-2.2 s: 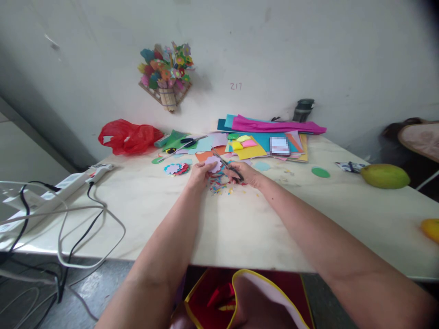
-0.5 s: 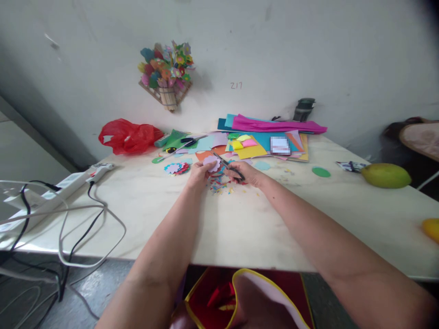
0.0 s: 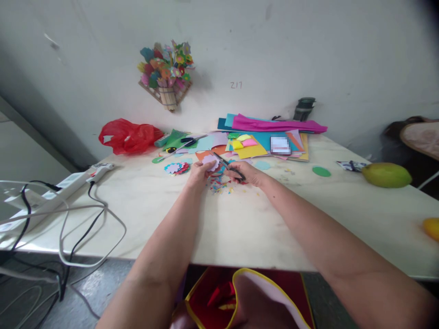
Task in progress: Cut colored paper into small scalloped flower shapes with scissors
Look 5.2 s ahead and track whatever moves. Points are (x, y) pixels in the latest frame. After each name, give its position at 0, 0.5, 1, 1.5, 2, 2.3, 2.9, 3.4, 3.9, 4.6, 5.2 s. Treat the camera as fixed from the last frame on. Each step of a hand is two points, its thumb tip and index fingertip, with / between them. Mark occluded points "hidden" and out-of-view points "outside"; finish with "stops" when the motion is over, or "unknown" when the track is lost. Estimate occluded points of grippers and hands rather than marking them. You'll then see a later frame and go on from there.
left hand: (216, 162)/(215, 161) (217, 162)/(214, 162) (217, 163)/(215, 162) (216, 162)/(215, 162) (216, 162)/(214, 162) (216, 163)/(215, 162) (217, 162)/(215, 161) (219, 163)/(217, 165) (220, 164)/(219, 165) (222, 167)/(216, 171) (221, 165)/(219, 169)

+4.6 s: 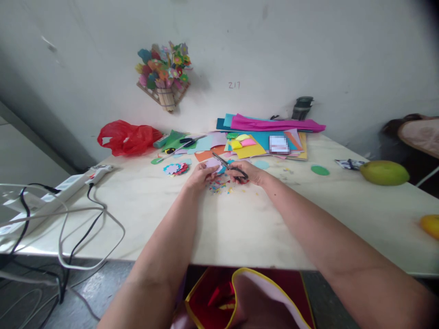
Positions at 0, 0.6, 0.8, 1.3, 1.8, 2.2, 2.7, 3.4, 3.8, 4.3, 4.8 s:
left hand: (221, 167)/(215, 172) (220, 166)/(218, 169) (220, 167)/(217, 170) (220, 167)/(216, 171) (220, 167)/(215, 170) (220, 167)/(215, 170) (220, 167)/(215, 171) (219, 165)/(215, 168) (219, 165)/(216, 167) (218, 164)/(214, 166) (217, 161)/(211, 163)

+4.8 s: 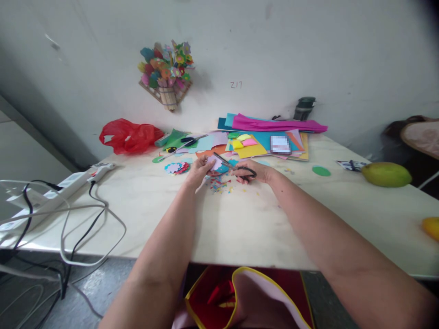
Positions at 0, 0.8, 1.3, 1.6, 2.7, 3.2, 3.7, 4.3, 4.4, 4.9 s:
black-handled scissors: (234, 167) (235, 169) (235, 170) (234, 170) (234, 171) (235, 170) (234, 159) (235, 157) (235, 155) (233, 163)
lilac scalloped paper flower: (215, 163) (211, 166) (212, 170) (212, 171) (212, 170) (206, 164) (218, 168) (225, 169) (223, 167) (215, 162)
left hand: (218, 160)/(212, 162) (211, 159)/(207, 162) (214, 163)/(209, 165) (214, 163)/(210, 165) (215, 162)/(209, 165) (209, 156)/(203, 161) (220, 162)/(216, 165) (228, 170)/(222, 169) (226, 168)/(220, 168) (219, 162)/(216, 159)
right hand: (230, 174)/(234, 176) (232, 181)/(234, 181) (231, 183)/(233, 183) (231, 184)/(232, 183) (229, 185)/(231, 183) (233, 183)/(236, 182) (230, 167)/(232, 161) (230, 164)/(232, 156) (228, 164)/(232, 157) (225, 166)/(231, 169)

